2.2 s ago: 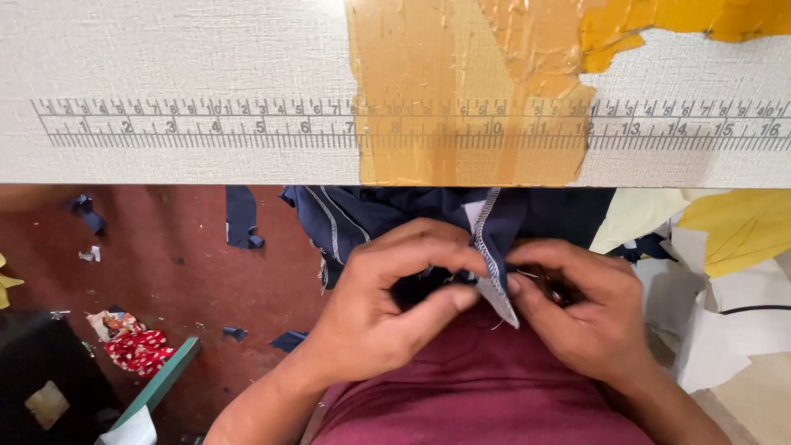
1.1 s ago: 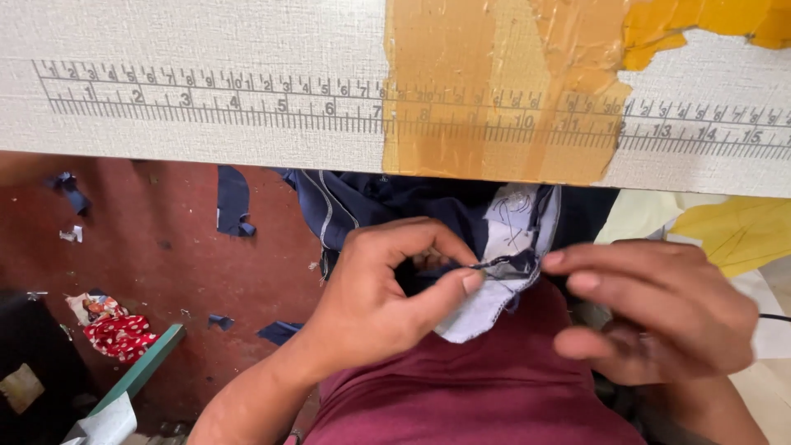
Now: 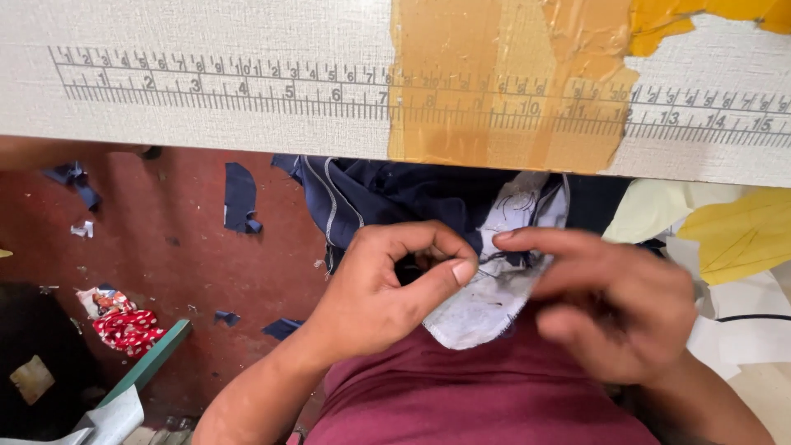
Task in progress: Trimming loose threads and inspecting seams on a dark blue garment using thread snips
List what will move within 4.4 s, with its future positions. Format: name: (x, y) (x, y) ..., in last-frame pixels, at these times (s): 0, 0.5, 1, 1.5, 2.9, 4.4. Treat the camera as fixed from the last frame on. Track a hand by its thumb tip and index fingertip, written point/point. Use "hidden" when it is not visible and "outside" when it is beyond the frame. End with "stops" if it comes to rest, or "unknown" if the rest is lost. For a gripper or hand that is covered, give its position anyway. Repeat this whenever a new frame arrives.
dark blue garment: (445, 213) (433, 212) (428, 213) (421, 208) (415, 207) (410, 209)
dark metal thread snips: (608, 321) (578, 279) (583, 284) (555, 318) (487, 291) (527, 323)
left hand: (472, 262)/(474, 272) (441, 280)/(475, 275) (468, 276)/(470, 281) (459, 265)/(459, 280) (452, 262)/(454, 277) (453, 265)/(451, 283)
right hand: (544, 316)/(539, 294) (498, 266)/(501, 252) (492, 266)/(510, 236) (504, 341)/(509, 269) (489, 294)/(490, 272) (495, 284)/(485, 272)

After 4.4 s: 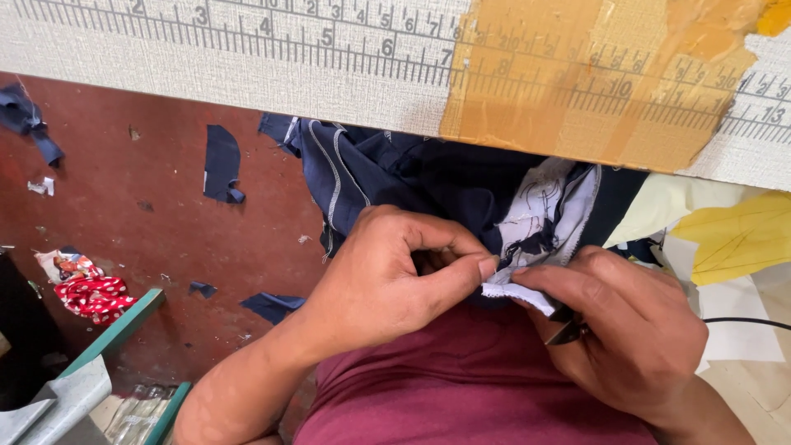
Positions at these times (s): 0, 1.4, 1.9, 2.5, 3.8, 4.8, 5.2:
dark blue garment: (442, 195) (443, 200) (438, 198) (466, 208) (478, 202) stops
dark metal thread snips: (569, 331) (556, 250) (545, 229) (705, 321) (603, 255) (539, 256) (534, 253)
left hand: (491, 262)/(485, 282) (500, 305)/(465, 293) (478, 263)/(470, 286) (478, 252)/(410, 285) (502, 233)/(451, 262) (493, 235)/(434, 267) (495, 239)/(454, 269)
right hand: (533, 285)/(522, 272) (515, 248)/(519, 218) (509, 230)/(503, 203) (596, 273)/(639, 248) (544, 237)/(560, 226) (537, 271)/(556, 248) (541, 272)/(548, 252)

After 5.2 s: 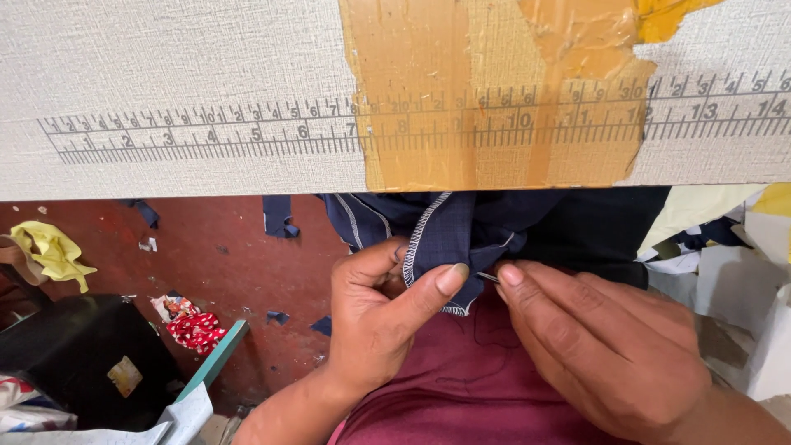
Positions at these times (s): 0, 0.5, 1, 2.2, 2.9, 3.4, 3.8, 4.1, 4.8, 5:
dark blue garment: (439, 232) (438, 233) (442, 230) (438, 233) (440, 232) (442, 228) (446, 224) stops
dark metal thread snips: (497, 281) (496, 280) (495, 273) (490, 277) (489, 269) (542, 264) (557, 245) (514, 263) (503, 250) (501, 244)
left hand: (460, 270)/(425, 303) (460, 271)/(434, 297) (463, 268)/(431, 299) (456, 266)/(438, 283) (459, 265)/(437, 289) (469, 261)/(454, 263) (471, 244)/(459, 259) (468, 245)/(465, 252) (475, 244)/(469, 249) (476, 240)/(468, 251)
right hand: (508, 298)/(507, 279) (511, 297)/(506, 275) (511, 291)/(503, 270) (508, 295)/(500, 271) (508, 284)/(498, 268) (493, 262)/(503, 250) (510, 240)/(522, 220) (517, 273)/(531, 254) (519, 259)/(513, 246) (520, 251)/(513, 241)

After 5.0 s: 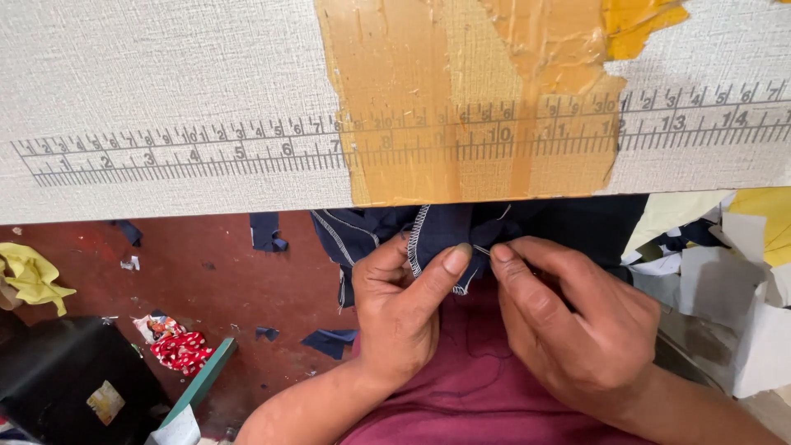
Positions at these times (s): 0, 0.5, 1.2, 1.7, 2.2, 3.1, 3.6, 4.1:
dark blue garment: (438, 232) (435, 232) (435, 233) (439, 231) (442, 232) (442, 232) (451, 233) (455, 235)
dark metal thread snips: (488, 253) (484, 254) (490, 261) (493, 256) (489, 246) (548, 243) (564, 260) (560, 257)
left hand: (463, 250)/(456, 262) (461, 252)/(455, 251) (462, 254)/(446, 272) (468, 252)/(461, 261) (466, 249)/(460, 259) (465, 253)/(460, 252) (477, 258)/(459, 280) (476, 258)/(455, 283)
right hand: (507, 260)/(499, 250) (503, 257)/(495, 252) (506, 267)/(500, 259) (513, 260)/(503, 253) (503, 253)/(501, 245) (499, 249)/(513, 229) (517, 262)/(524, 264) (514, 260)/(522, 257)

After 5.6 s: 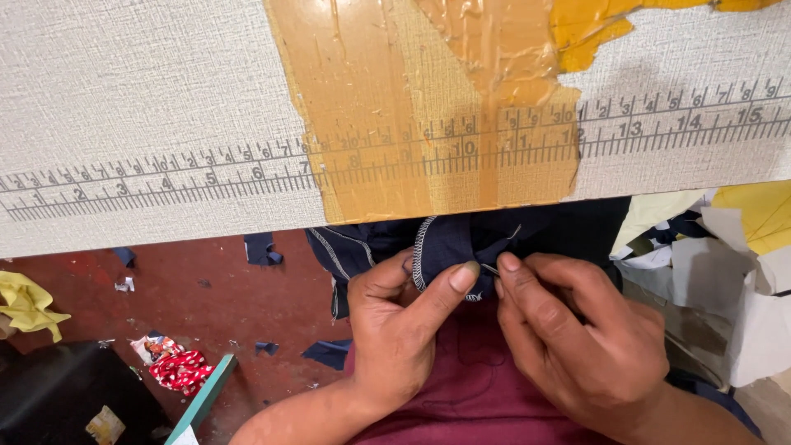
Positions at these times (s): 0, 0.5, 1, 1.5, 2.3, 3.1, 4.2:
left hand: (470, 268)/(466, 282) (473, 269)/(469, 281) (472, 269)/(473, 276) (469, 266)/(463, 281) (464, 263)/(464, 265) (467, 268)/(468, 267) (467, 262)/(451, 290)
right hand: (504, 276)/(507, 259) (503, 275)/(509, 264) (501, 268)/(508, 260) (497, 267)/(500, 250) (494, 260)/(499, 256) (497, 272)/(508, 255) (491, 257)/(507, 281)

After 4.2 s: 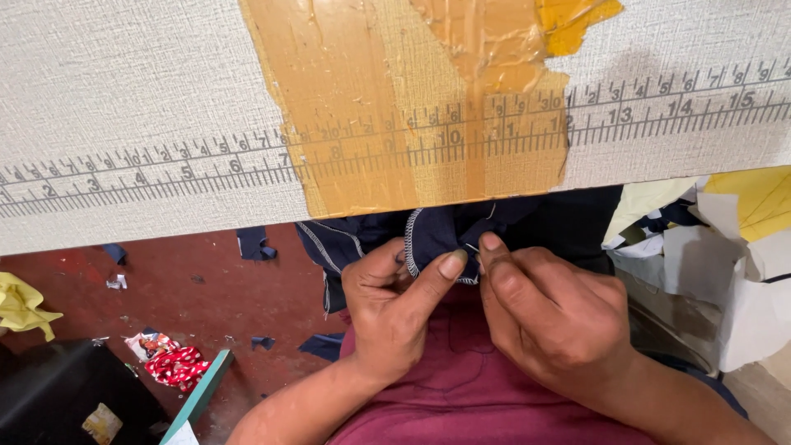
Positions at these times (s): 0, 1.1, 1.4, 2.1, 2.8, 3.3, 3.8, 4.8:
dark metal thread snips: (477, 252) (543, 235) (517, 270) (493, 256) (485, 236) (477, 232) (468, 222) (531, 226)
left hand: (457, 254)/(441, 284) (458, 245)/(451, 258) (459, 242)/(447, 263) (459, 240)/(450, 260) (458, 234)/(447, 259) (453, 229)/(436, 262) (449, 222)/(423, 262) (447, 228)/(446, 221)
right hand: (481, 249)/(497, 273) (501, 236)/(508, 230) (507, 263)/(524, 246) (492, 258)/(499, 239) (482, 245)/(496, 228) (481, 239)/(485, 218) (477, 227)/(482, 215) (486, 229)/(490, 225)

